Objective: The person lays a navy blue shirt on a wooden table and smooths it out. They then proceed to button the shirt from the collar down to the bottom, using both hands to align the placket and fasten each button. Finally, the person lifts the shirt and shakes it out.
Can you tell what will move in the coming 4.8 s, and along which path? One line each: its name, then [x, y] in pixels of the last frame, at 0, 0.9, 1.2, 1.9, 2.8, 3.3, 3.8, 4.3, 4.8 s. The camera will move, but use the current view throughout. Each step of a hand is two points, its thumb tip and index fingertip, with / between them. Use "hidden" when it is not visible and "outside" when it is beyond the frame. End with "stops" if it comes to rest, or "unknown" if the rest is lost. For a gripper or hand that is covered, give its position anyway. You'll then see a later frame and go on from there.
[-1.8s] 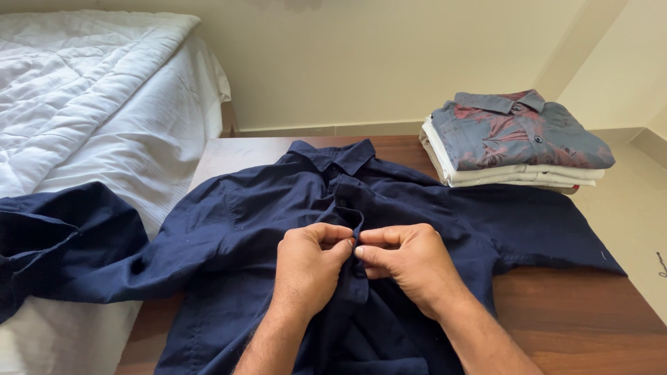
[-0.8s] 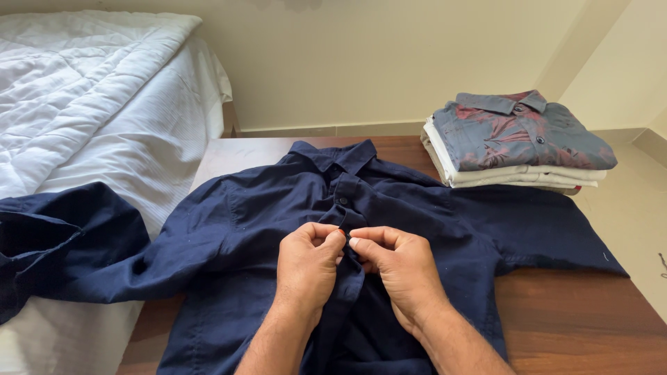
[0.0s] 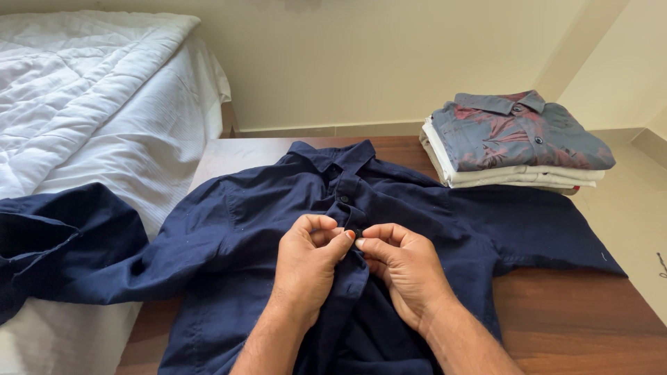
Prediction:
navy blue button-up shirt: [338, 262] [336, 262] [334, 261] [332, 254] [333, 256] [328, 270] [342, 280] stops
left hand: [350, 232]/[338, 225] [346, 226]/[332, 222] [339, 219]/[326, 217] [366, 306]/[348, 271] [350, 251]/[324, 256] [330, 266]/[322, 251] [338, 288]/[335, 279] [335, 258]/[332, 255] [365, 283]/[362, 254]
right hand: [364, 241]/[366, 236] [365, 225]/[364, 240] [347, 263]/[350, 256] [397, 242]/[393, 238] [380, 239]/[385, 245] [377, 276]/[376, 239] [377, 285]/[379, 284] [366, 271]/[355, 278] [388, 248]/[369, 255]

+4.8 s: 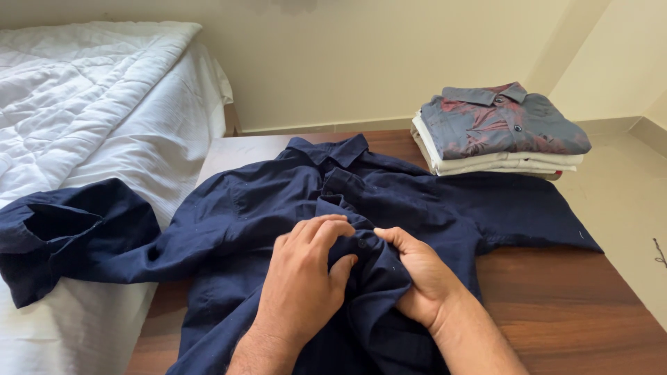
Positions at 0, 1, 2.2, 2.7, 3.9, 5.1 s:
left hand: [354, 260]/[350, 233] [329, 245]/[328, 236] [344, 242]/[347, 230] [343, 235]/[347, 226] [339, 235]/[341, 230] [337, 236]/[343, 241]
right hand: [377, 230]/[360, 238] [373, 232]/[379, 223] [364, 243]/[348, 237] [365, 240]/[349, 230] [361, 243]/[350, 235] [345, 248]/[344, 238]

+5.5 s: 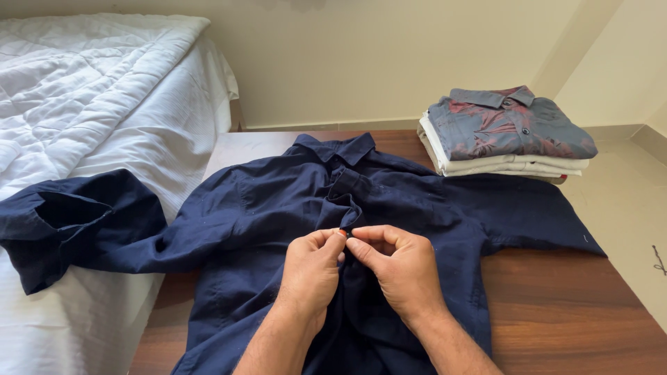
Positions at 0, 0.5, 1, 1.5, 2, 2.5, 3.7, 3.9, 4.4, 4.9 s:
left hand: [344, 230]/[354, 242] [347, 232]/[360, 239] [348, 227]/[353, 233] [345, 226]/[338, 233] [342, 301]/[334, 280] [340, 286]/[338, 283] [358, 258]/[357, 261] [358, 257]/[357, 261] [351, 251]/[350, 252] [350, 254]/[352, 251]
right hand: [352, 244]/[353, 234] [356, 244]/[357, 235] [360, 232]/[357, 242] [363, 249]/[365, 247] [371, 261]/[361, 247] [369, 269]/[363, 250] [367, 263]/[368, 243] [370, 261]/[371, 241] [374, 257]/[373, 242] [361, 257]/[369, 248]

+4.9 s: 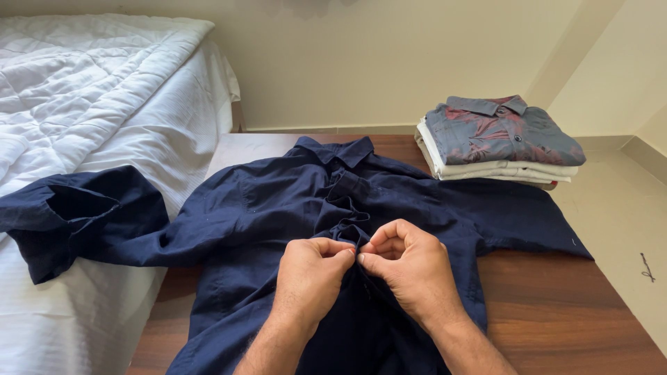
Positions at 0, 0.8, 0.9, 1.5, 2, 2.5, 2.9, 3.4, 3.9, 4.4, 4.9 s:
navy blue button-up shirt: [340, 262] [338, 264] [338, 264] [339, 264] [338, 264] [338, 257] [336, 256] [341, 259] [338, 258] [338, 265] [334, 241]
left hand: [352, 254]/[354, 251] [353, 247]/[356, 253] [353, 248]/[355, 250] [350, 244]/[341, 230] [358, 243]/[345, 228] [359, 311]/[360, 293] [353, 284]/[351, 290] [346, 290]/[334, 272] [330, 263]/[321, 229] [307, 253]/[306, 246] [322, 263]/[306, 254]
right hand: [363, 257]/[371, 248] [363, 258]/[371, 246] [361, 258]/[369, 247] [359, 251]/[368, 243] [377, 243]/[383, 237] [376, 254]/[377, 237] [369, 292]/[364, 281] [368, 274]/[372, 280] [366, 254]/[369, 219] [379, 248]/[381, 246] [379, 256]/[382, 251]

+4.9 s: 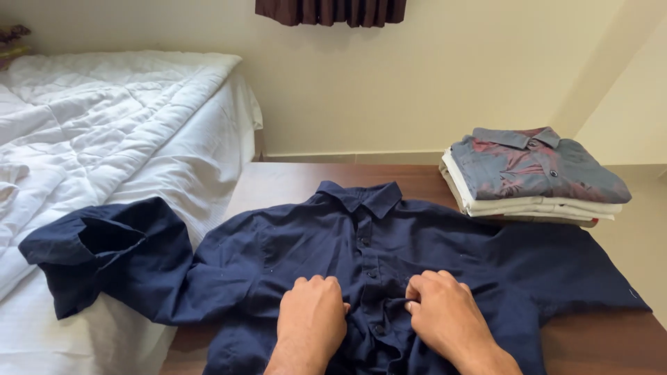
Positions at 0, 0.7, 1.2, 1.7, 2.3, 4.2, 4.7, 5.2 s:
navy blue button-up shirt: [360, 286] [367, 277] [371, 290] [363, 288] [362, 287] [328, 215] [392, 161] outside
left hand: [346, 310]/[330, 300] [347, 310]/[335, 286] [385, 289]/[347, 286] [346, 308]/[348, 295] [373, 284]/[359, 285] unknown
right hand: [408, 306]/[411, 299] [409, 313]/[411, 304] [412, 343]/[408, 342] [427, 271]/[432, 258] [474, 264]/[486, 248] [368, 139]/[364, 131] outside outside

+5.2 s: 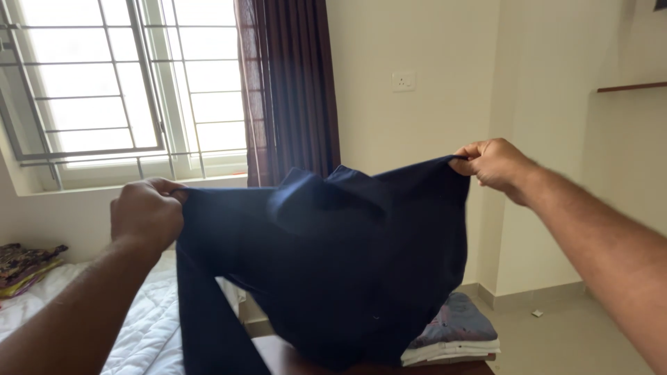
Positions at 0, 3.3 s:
navy blue button-up shirt: [333, 266] outside
left hand: [181, 198]/[184, 197] outside
right hand: [452, 163]/[450, 165] outside

